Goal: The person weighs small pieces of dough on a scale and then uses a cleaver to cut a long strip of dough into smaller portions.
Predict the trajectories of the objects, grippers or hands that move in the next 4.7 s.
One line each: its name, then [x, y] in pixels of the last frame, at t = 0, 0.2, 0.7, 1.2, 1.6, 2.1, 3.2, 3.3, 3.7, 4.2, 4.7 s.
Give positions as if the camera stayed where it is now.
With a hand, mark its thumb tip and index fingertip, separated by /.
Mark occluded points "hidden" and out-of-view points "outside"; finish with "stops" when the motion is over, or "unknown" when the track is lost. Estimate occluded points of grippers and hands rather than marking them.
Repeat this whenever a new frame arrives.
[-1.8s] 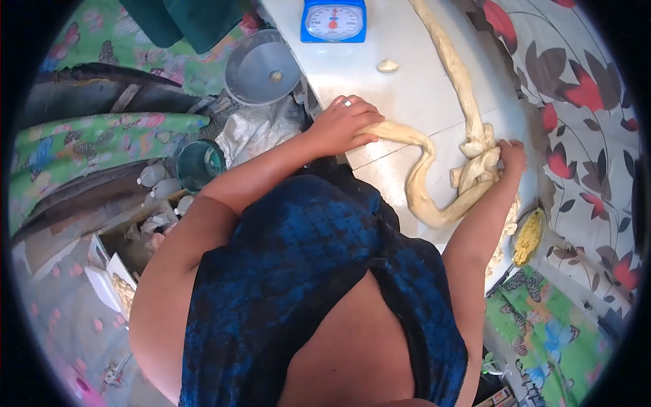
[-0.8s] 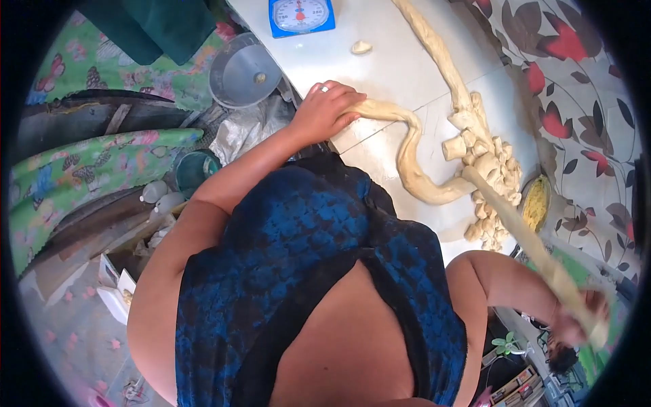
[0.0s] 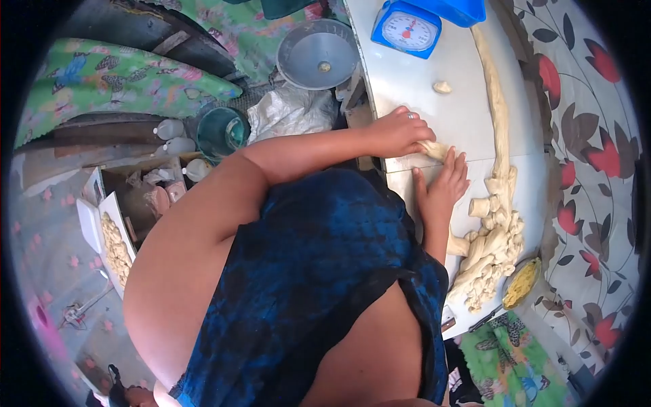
metal dough cleaver with wooden handle: [449, 325] [449, 325] [449, 325] [449, 325] [446, 325] [443, 325] [442, 162] [442, 160] [446, 164] [443, 161] [496, 181]
long curved dough strip: [458, 245] [460, 245] [464, 243] [461, 241] [446, 223] [447, 222] [439, 221] [439, 219] [437, 223] [478, 238] [447, 228]
left hand: [421, 153]/[428, 140] [427, 156]/[429, 147] [415, 153]/[432, 137] [401, 157]/[420, 145] [409, 148]/[423, 132] [416, 148]/[427, 136] [417, 152]/[429, 136] [418, 152]/[430, 136] [421, 158]/[431, 140] [419, 161]/[426, 148] [438, 136]/[446, 111]
right hand: [416, 170]/[452, 150] [424, 160]/[445, 142] [420, 157]/[438, 130] [407, 181]/[428, 152] [512, 277]/[529, 284] [446, 321]/[444, 324] [455, 147]/[476, 121] [450, 146]/[476, 119] [451, 168]/[489, 144] [449, 160]/[479, 131] [507, 181]/[538, 175]

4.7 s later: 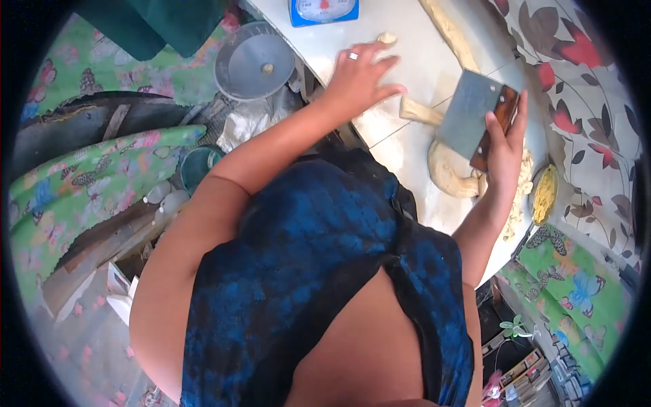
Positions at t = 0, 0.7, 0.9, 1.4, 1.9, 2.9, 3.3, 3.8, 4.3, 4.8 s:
metal dough cleaver with wooden handle: [478, 118] [448, 130] [438, 125] [461, 114] [444, 75] [431, 86] [503, 159] [472, 192] [451, 167] [417, 145]
long curved dough strip: [448, 180] [443, 183] [441, 180] [440, 172] [444, 163] [440, 164] [447, 171] [440, 174] [419, 151] [439, 189]
short thick dough piece: hidden hidden hidden hidden hidden [394, 116] [382, 82] stops
left hand: [401, 91]/[398, 63] [400, 128]/[408, 110] [405, 132]/[412, 111] [403, 133]/[410, 114] [401, 128]/[408, 115] [396, 121]/[402, 110] [433, 132]/[446, 108] [402, 152]/[422, 141] [394, 149]/[409, 129] [392, 147]/[406, 130]
right hand: [490, 110]/[519, 91] [458, 126]/[488, 94] [444, 121]/[471, 85] [470, 118]/[503, 83] [449, 78]/[472, 48] [435, 88]/[452, 58] [517, 174]/[527, 159] [488, 200]/[473, 175] [474, 160]/[501, 135] [438, 128]/[454, 93]

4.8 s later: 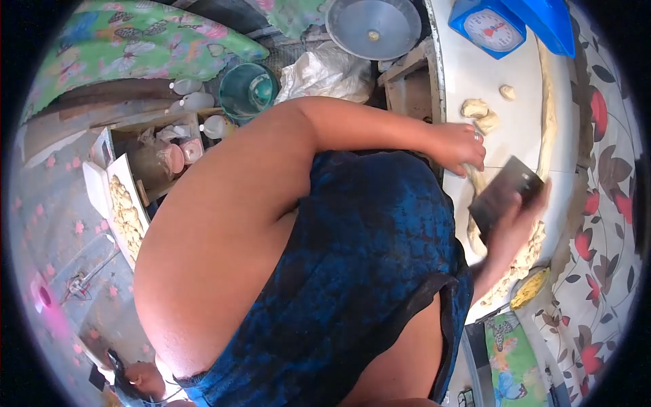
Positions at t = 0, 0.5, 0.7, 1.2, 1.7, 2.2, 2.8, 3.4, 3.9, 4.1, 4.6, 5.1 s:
metal dough cleaver with wooden handle: [506, 195] [513, 183] [519, 198] [523, 220] [500, 225] [506, 194] [506, 248] [513, 207] [495, 254] [490, 253] [518, 231] [494, 263]
long curved dough strip: [476, 234] [481, 230] [485, 232] [483, 234] [475, 208] [504, 256] [481, 229] [481, 240] [478, 235] [476, 233] [487, 244] [482, 240]
slim dough piece: hidden [479, 162] [486, 144] [497, 105] stops
chunky dough piece: hidden hidden hidden hidden hidden hidden hidden hidden hidden hidden [485, 206] [490, 188]
left hand: [461, 177]/[479, 172] [475, 169]/[487, 162] [498, 138]/[499, 143] [489, 190]/[502, 180] [465, 205]/[479, 200] [463, 203]/[471, 197] [473, 210]/[490, 206] [462, 215]/[470, 212] [470, 231]/[483, 224] [468, 229]/[478, 225] [477, 204]/[484, 198] [470, 235]/[486, 232]
right hand: [514, 191]/[540, 175] [530, 180]/[551, 170] [538, 198]/[558, 188] [538, 224]/[560, 219] [512, 226]/[538, 214] [508, 195]/[530, 179] [521, 249]/[544, 246] [523, 206]/[544, 200] [509, 254]/[532, 249] [501, 253]/[525, 246] [534, 235]/[552, 235] [505, 266]/[529, 265]

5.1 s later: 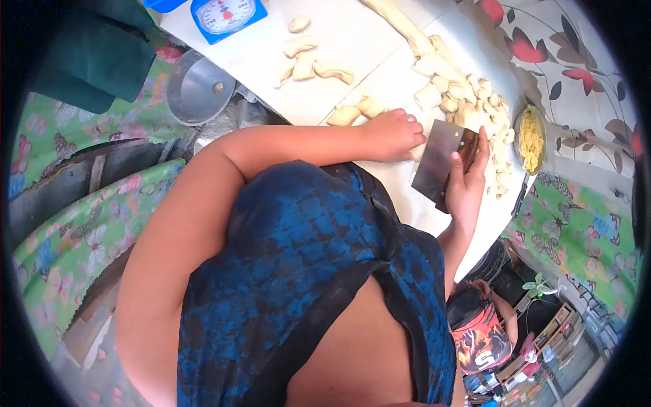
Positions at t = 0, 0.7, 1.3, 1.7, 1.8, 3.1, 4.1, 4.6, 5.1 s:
metal dough cleaver with wooden handle: [444, 164] [427, 144] [463, 185] [475, 190] [487, 190] [492, 219] [402, 197] [404, 140] [420, 203]
long curved dough strip: [419, 153] [471, 132] [454, 136] [462, 141] [472, 168] [431, 202] [381, 173] [418, 189] [403, 179]
left hand: [406, 159]/[418, 142] [402, 154]/[408, 143] [410, 142]/[417, 118] [430, 153]/[438, 136] [465, 153]/[465, 138] [378, 180]/[398, 156] [379, 181]/[385, 163] [370, 171]/[374, 152] [393, 184]/[403, 169]
right hand: [457, 155]/[483, 128] [436, 132]/[455, 103] [480, 181]/[504, 165] [493, 189]/[518, 175] [504, 200]/[514, 180] [507, 225]/[502, 215] [415, 182]/[430, 145] [420, 126]/[431, 89] [435, 186]/[451, 154]

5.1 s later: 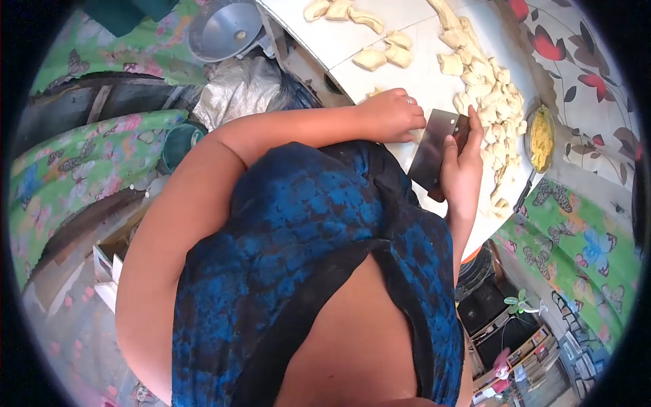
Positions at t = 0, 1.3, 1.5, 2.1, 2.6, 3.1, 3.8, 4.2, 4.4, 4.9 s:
metal dough cleaver with wooden handle: [437, 153] [446, 171] [441, 124] [460, 175] [453, 126] [471, 182] [467, 125] [474, 189] [476, 193] [470, 191]
long curved dough strip: [418, 135] [423, 151] [443, 168] [433, 151] [453, 171] [442, 161] [455, 171] [445, 160] [448, 162] [442, 160]
left hand: [408, 139]/[420, 126] [415, 154]/[422, 143] [413, 151]/[424, 140] [425, 158]/[436, 145] [418, 161]/[423, 152] [435, 165]/[449, 151] [431, 153]/[435, 143] [441, 160]/[456, 146] [437, 170]/[457, 154] [437, 169]/[452, 150]
right hand: [454, 138]/[473, 109] [455, 156]/[473, 128] [451, 109]/[463, 83] [473, 163]/[496, 139] [465, 110]/[478, 87] [487, 173]/[509, 153] [480, 114]/[497, 94] [484, 186]/[512, 165] [486, 189]/[515, 174] [482, 187]/[510, 170]

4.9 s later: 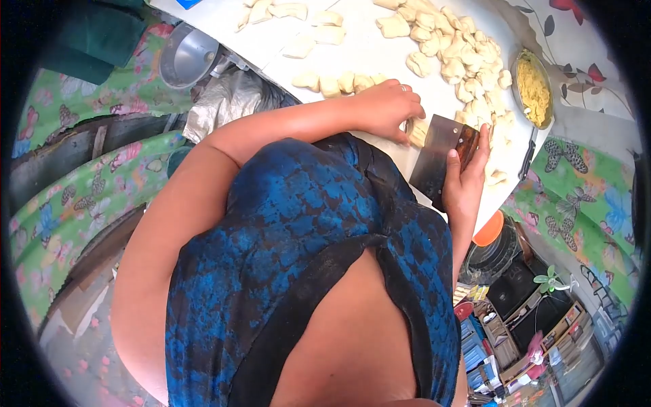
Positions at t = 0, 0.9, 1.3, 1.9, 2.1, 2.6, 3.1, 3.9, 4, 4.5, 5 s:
metal dough cleaver with wooden handle: [442, 160] [439, 155] [440, 156] [437, 153] [434, 152] [433, 101] [422, 141] [459, 146] [449, 140] [460, 127] [461, 127]
long curved dough strip: [418, 133] [416, 137] [416, 134] [417, 137] [418, 138] [444, 145] [444, 145] [444, 145] hidden hidden hidden
small dough piece: [330, 86] [330, 86] [330, 86] [330, 86] [330, 86] [330, 86] [330, 86] [337, 90] [339, 79] outside hidden
small dough piece: [379, 79] [379, 79] [379, 79] [379, 79] [379, 79] [379, 79] [379, 79] [379, 79] [379, 79] [379, 79] outside
stubby dough piece: hidden hidden hidden hidden hidden [408, 124] [368, 37] stops
left hand: [404, 143]/[418, 118] [402, 114]/[406, 118] [401, 117]/[416, 111] [405, 148]/[417, 125] [409, 148]/[417, 127] [403, 128]/[410, 113] [353, 46]/[354, 26] [338, 102]/[346, 72] [341, 88]/[345, 65] [370, 101]/[383, 67] outside
right hand: [457, 152]/[487, 125] [452, 148]/[479, 117] [452, 147]/[479, 117] [448, 143]/[474, 108] [445, 142]/[471, 108] [442, 86]/[462, 57] [433, 133]/[453, 97] [491, 141]/[479, 116] [484, 135]/[473, 113] [492, 120]/[481, 104] [492, 122]/[480, 104]

